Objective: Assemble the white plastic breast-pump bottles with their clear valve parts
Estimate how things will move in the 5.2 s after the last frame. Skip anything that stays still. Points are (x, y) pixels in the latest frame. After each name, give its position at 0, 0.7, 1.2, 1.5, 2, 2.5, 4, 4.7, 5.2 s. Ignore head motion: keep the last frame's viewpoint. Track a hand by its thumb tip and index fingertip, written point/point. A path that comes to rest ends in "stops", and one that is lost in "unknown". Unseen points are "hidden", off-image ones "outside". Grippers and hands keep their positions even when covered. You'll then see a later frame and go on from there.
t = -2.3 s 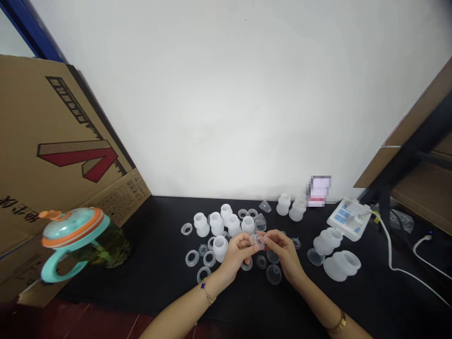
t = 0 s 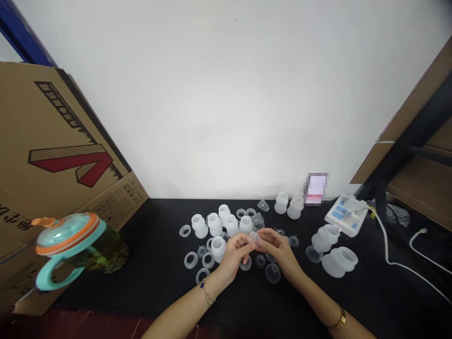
left hand: (256, 243)/(250, 245) (253, 239)/(253, 242) (254, 239)/(251, 243) (254, 240)/(250, 244) (255, 241)/(255, 243) (255, 242)/(251, 246) (250, 235)/(251, 239) (258, 245)/(259, 241) (263, 254)/(265, 243)
right hand: (258, 241)/(257, 234) (257, 248)/(255, 238) (257, 243)/(254, 233) (258, 244)/(255, 233) (257, 246)/(255, 232) (259, 243)/(256, 232) (258, 243)/(257, 236) (261, 234)/(262, 241) (264, 229)/(261, 240)

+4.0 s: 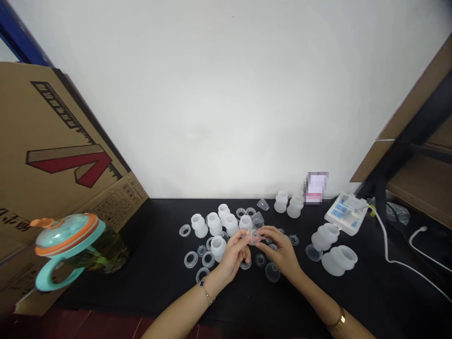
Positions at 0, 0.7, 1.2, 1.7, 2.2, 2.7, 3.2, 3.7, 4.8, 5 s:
clear screw ring with silicone valve: (254, 236) (258, 239) (260, 236) (260, 236) (254, 238) (255, 240) (255, 241) (257, 242) (260, 238) (267, 231)
left hand: (249, 234)/(251, 238) (257, 244)/(258, 240) (263, 253)/(264, 242) (264, 258)/(264, 241) (256, 245)/(260, 246) (252, 240)/(251, 254) (253, 239)/(251, 255) (250, 235)/(250, 250) (252, 236)/(254, 246) (251, 240)/(252, 232)
right hand: (258, 242)/(256, 235) (261, 234)/(262, 240) (263, 228)/(261, 240) (264, 229)/(260, 238) (257, 239)/(257, 235) (257, 240)/(254, 232) (257, 240)/(254, 233) (261, 238)/(256, 233) (256, 242)/(254, 231) (263, 234)/(261, 225)

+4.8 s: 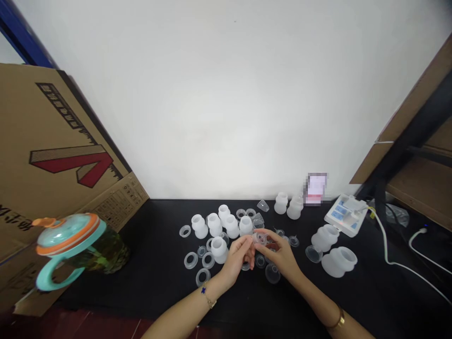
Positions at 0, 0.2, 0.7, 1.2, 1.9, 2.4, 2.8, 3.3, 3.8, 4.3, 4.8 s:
clear screw ring with silicone valve: (260, 239) (267, 232) (272, 234) (274, 239) (266, 230) (267, 230) (268, 232) (271, 239) (272, 237) (271, 235) (269, 229)
white plastic bottle: (246, 227) (246, 227) (246, 227) (248, 230) (247, 234) (248, 235) (251, 233) (255, 240) (256, 246) stops
left hand: (252, 237)/(254, 247) (251, 241)/(252, 233) (255, 247)/(260, 233) (254, 247)/(260, 234) (254, 249)/(262, 237) (254, 251)/(262, 242) (252, 250)/(254, 234) (254, 249)/(251, 230) (263, 252)/(258, 235) (258, 243)/(258, 236) (253, 238)/(257, 231)
right hand: (256, 242)/(254, 232) (263, 235)/(262, 226) (269, 232)/(267, 230) (265, 236)/(264, 231) (264, 245)/(251, 232) (265, 243)/(252, 235) (263, 240)/(258, 236) (269, 240)/(266, 244) (267, 237)/(265, 236) (273, 226)/(264, 223) (272, 226)/(266, 218)

